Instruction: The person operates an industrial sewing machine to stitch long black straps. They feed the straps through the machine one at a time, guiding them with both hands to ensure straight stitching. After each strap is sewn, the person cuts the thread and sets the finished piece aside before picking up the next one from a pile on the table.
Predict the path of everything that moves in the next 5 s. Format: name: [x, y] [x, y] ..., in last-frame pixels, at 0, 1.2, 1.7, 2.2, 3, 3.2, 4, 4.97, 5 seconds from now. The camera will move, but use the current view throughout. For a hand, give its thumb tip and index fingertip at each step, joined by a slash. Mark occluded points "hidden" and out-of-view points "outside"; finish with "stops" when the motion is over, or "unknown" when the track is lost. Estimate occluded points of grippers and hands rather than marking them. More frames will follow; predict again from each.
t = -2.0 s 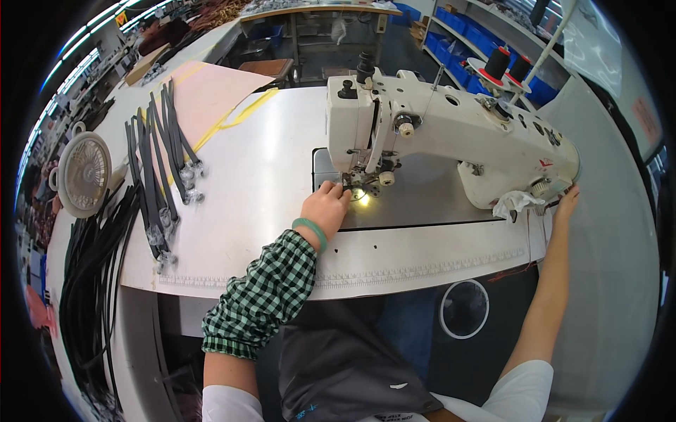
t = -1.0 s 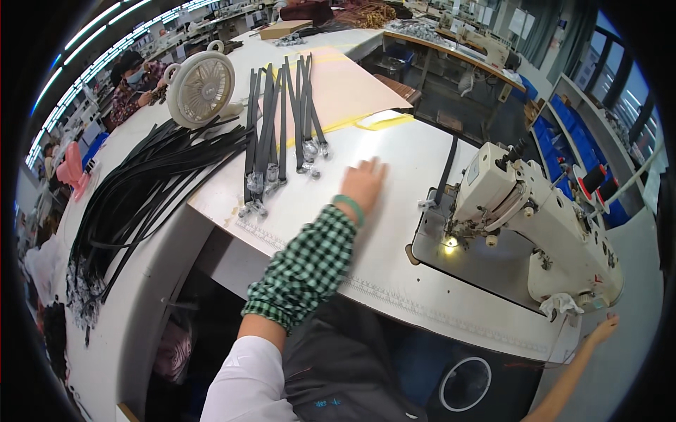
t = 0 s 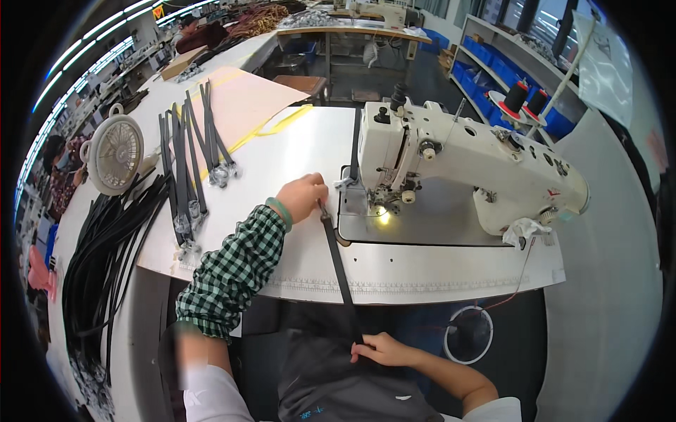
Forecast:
long black strap with wrapped clasp: [343, 283] [365, 271] [371, 271] stops
left hand: [312, 209]/[324, 199] [354, 225]/[366, 210] [359, 225]/[373, 213] [356, 227]/[368, 213] [361, 222]/[375, 210] [357, 223]/[370, 210] [361, 226]/[373, 213] [358, 221]/[371, 211] [358, 221]/[371, 211]
right hand: [356, 349]/[355, 353] [591, 182]/[591, 186] [589, 174]/[589, 180] [589, 194]/[585, 199] [588, 210]/[583, 212] [586, 212]/[582, 211] [584, 214]/[578, 214] [589, 177]/[590, 177] [590, 177]/[590, 177]

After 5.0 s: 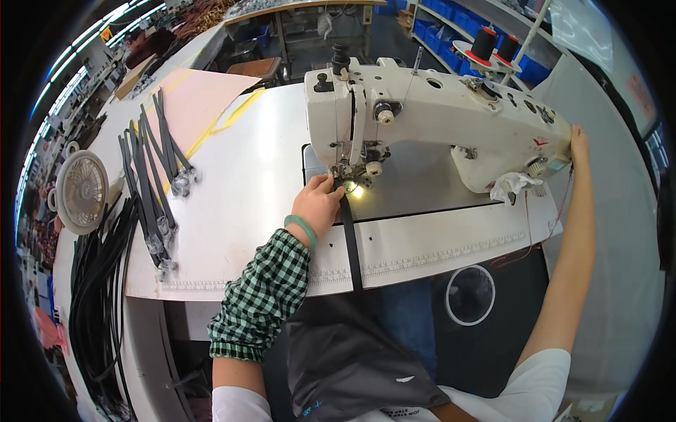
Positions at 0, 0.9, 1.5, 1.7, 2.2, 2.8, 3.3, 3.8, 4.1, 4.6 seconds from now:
long black strap with wrapped clasp: hidden hidden hidden hidden hidden hidden hidden [305, 113] [289, 134] [286, 133]
thread snips on a red string: hidden hidden [569, 166] [557, 175] [507, 210] [376, 277] [395, 238] [403, 228] [335, 189] [328, 185]
left hand: [329, 202]/[340, 189] [328, 202]/[335, 188] [330, 201]/[340, 187] [335, 199]/[343, 185] [336, 210]/[340, 197] [339, 220]/[338, 201] [333, 142]/[319, 122] [288, 151]/[297, 137] [300, 204]/[300, 184] [304, 206]/[302, 183]
right hand: [573, 122]/[574, 122] [570, 128]/[570, 135] [573, 124]/[574, 130] [577, 141]/[574, 146] [563, 166]/[560, 161] [363, 275]/[354, 265] [376, 244]/[370, 227] [381, 229]/[383, 223] [345, 199]/[355, 189] [333, 196]/[343, 191]

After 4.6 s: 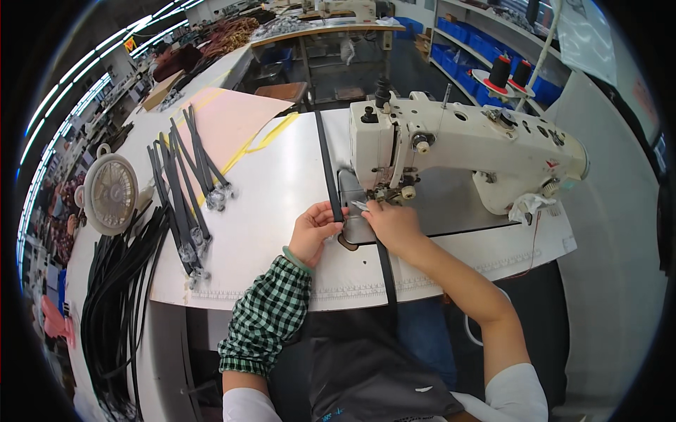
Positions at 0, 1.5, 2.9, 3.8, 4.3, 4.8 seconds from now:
long black strap with wrapped clasp: [387, 272] [388, 281] [388, 261] [385, 260] [383, 260] [380, 241]
thread snips on a red string: [362, 207] [400, 272] [388, 279] hidden hidden hidden
left hand: [340, 225]/[338, 204] [85, 384]/[83, 365] [365, 242]/[367, 217] unknown
right hand: [366, 217]/[376, 212] [387, 267]/[384, 262] [382, 274]/[384, 269] [515, 110]/[499, 96] [494, 111]/[482, 106] [503, 117]/[488, 106]

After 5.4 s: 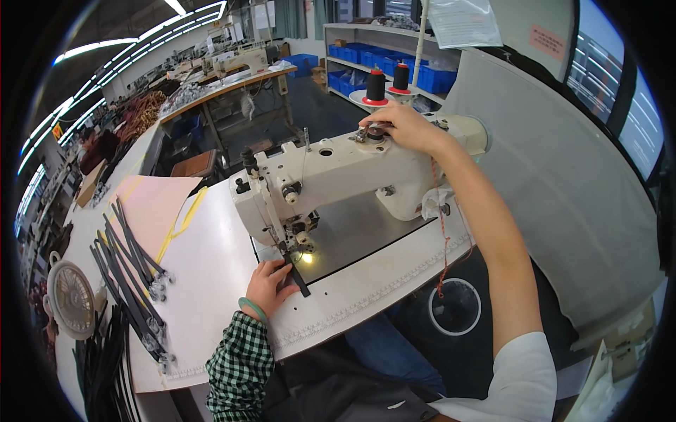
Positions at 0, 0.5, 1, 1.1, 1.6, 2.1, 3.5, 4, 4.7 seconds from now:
long black strap with wrapped clasp: [293, 269] [290, 261] hidden hidden hidden hidden [230, 221] [222, 223] [224, 221]
thread snips on a red string: hidden hidden [462, 203] [465, 199] [488, 147] [497, 122] [511, 152] [497, 157] [502, 151]
sewing machine handwheel: [477, 137] [477, 137] [477, 137] [477, 137] [477, 137] [488, 130] [498, 130] [487, 134] [490, 130]
left hand: [295, 290]/[288, 267] [292, 280]/[290, 268] [288, 273]/[288, 264] [288, 272]/[288, 264] [274, 245]/[278, 237] [278, 247]/[280, 242] [289, 256]/[287, 251] [281, 259]/[279, 257] [281, 255]/[280, 253]
right hand: [379, 130]/[363, 125] [416, 113]/[394, 95] [449, 182]/[438, 172] [452, 181]/[442, 171] [490, 127]/[489, 117] [491, 121]/[495, 119] [504, 144]/[500, 145] [496, 124]/[495, 128] [496, 142]/[490, 145]

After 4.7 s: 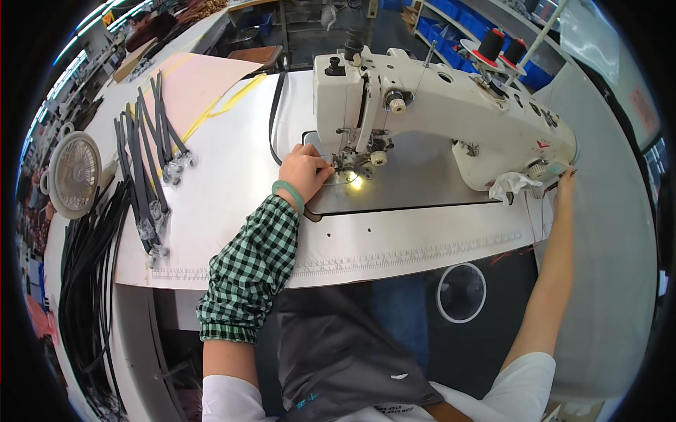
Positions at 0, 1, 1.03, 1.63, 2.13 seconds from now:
long black strap with wrapped clasp: [274, 114] [264, 141] [262, 142] [273, 135] [282, 143]
thread snips on a red string: [569, 172] hidden hidden hidden [395, 228]
left hand: [326, 171]/[325, 168] [339, 209]/[335, 202] [339, 208]/[336, 201] [339, 198]/[336, 193] [342, 234]/[343, 221]
right hand: [568, 160]/[561, 160] [570, 151]/[564, 154] [570, 151]/[563, 153] [566, 171]/[559, 167] [392, 220]/[385, 212]

